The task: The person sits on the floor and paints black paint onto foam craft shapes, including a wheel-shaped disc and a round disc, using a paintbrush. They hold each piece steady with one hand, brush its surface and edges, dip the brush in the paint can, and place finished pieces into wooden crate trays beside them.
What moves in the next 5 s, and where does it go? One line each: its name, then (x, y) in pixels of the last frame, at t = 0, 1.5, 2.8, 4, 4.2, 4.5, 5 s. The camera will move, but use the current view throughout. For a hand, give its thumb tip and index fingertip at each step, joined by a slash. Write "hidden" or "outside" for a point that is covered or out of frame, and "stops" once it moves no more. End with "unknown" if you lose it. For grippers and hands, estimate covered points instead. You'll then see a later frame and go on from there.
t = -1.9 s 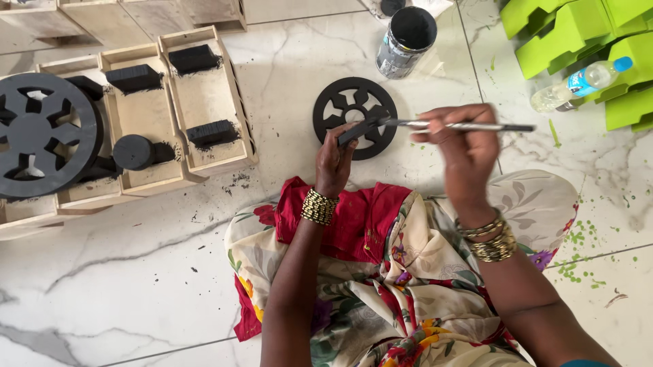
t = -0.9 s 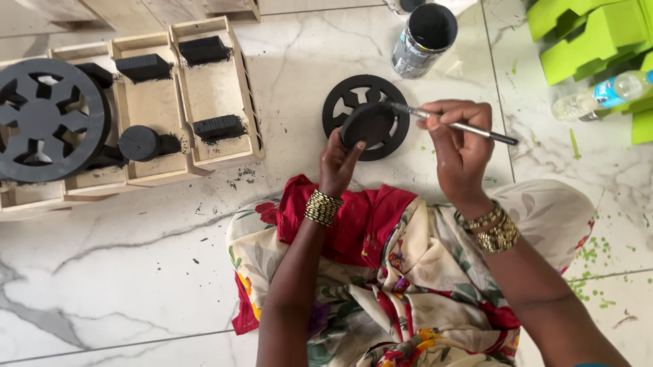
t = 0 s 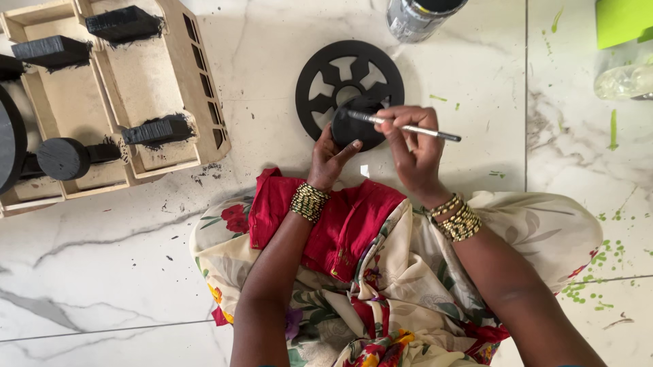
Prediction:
small black round foam disc: (359, 123) (352, 117) (346, 119) (350, 115) stops
silver and black paintbrush: (403, 126) (432, 107) (425, 106) (408, 134) (396, 132) (394, 134) (401, 140)
left hand: (359, 143)/(348, 117) (346, 131)/(340, 115) stops
right hand: (393, 122)/(403, 118) (417, 102)/(428, 98) (414, 104)/(426, 100) (388, 128)/(400, 126) (383, 129)/(394, 128) (382, 130)/(393, 129) (385, 133)/(395, 136)

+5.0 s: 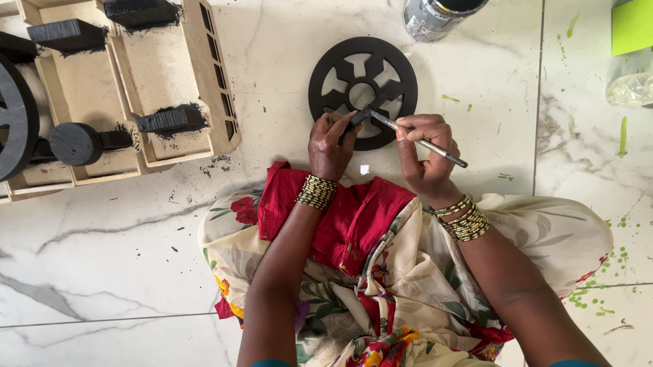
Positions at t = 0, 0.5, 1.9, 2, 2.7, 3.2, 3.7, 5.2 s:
silver and black paintbrush: (416, 138) (405, 138) (405, 137) (418, 127) (425, 124) (421, 133) (443, 105) (457, 107)
right hand: (400, 130)/(411, 133) (395, 131)/(405, 132) (395, 130)/(402, 134) (404, 125)/(411, 128) (407, 118)/(414, 121) (405, 124)/(414, 125) (430, 99)/(440, 98) (443, 103)/(457, 100)

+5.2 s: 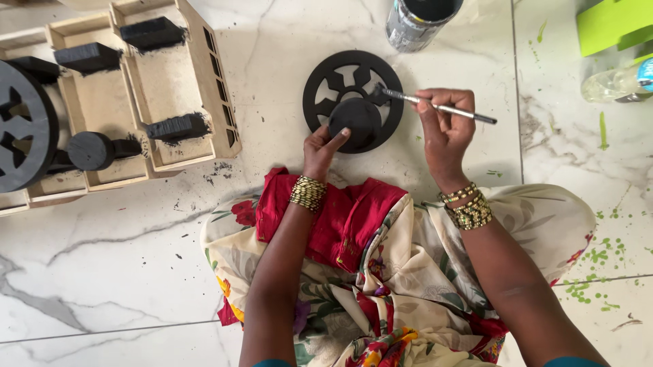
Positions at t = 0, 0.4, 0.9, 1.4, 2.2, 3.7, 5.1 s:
small black round foam disc: (355, 124) (350, 125) (346, 129) (350, 147) (302, 114) (298, 125) (329, 128)
silver and black paintbrush: (437, 106) (451, 143) (433, 206) (465, 181) (364, 210) (365, 233) (417, 205)
left hand: (347, 129)/(348, 125) (340, 137)/(345, 130) (331, 143)/(343, 129) (334, 154)/(346, 136) (297, 129)/(312, 127) (294, 140)/(316, 135) (323, 143)/(333, 132)
right hand: (423, 102)/(436, 99) (437, 140)/(454, 138) (415, 200)/(431, 200) (437, 176)/(462, 174) (350, 204)/(360, 209) (350, 228)/(364, 232) (398, 197)/(420, 201)

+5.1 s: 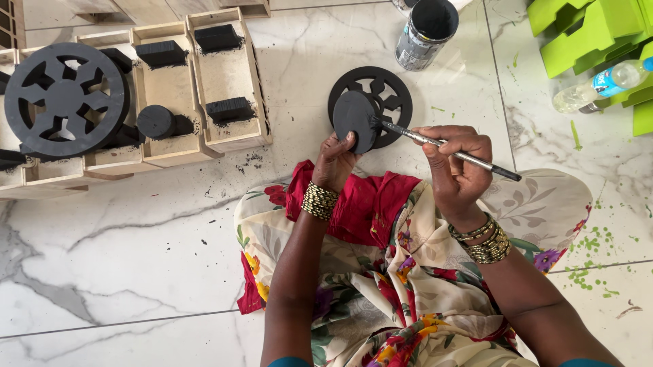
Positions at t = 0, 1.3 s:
small black round foam disc: (355, 121) (369, 129)
silver and black paintbrush: (444, 149) (419, 168)
left hand: (350, 133)/(357, 126) (360, 146)/(358, 129)
right hand: (428, 145)/(447, 144) (405, 161)/(411, 169)

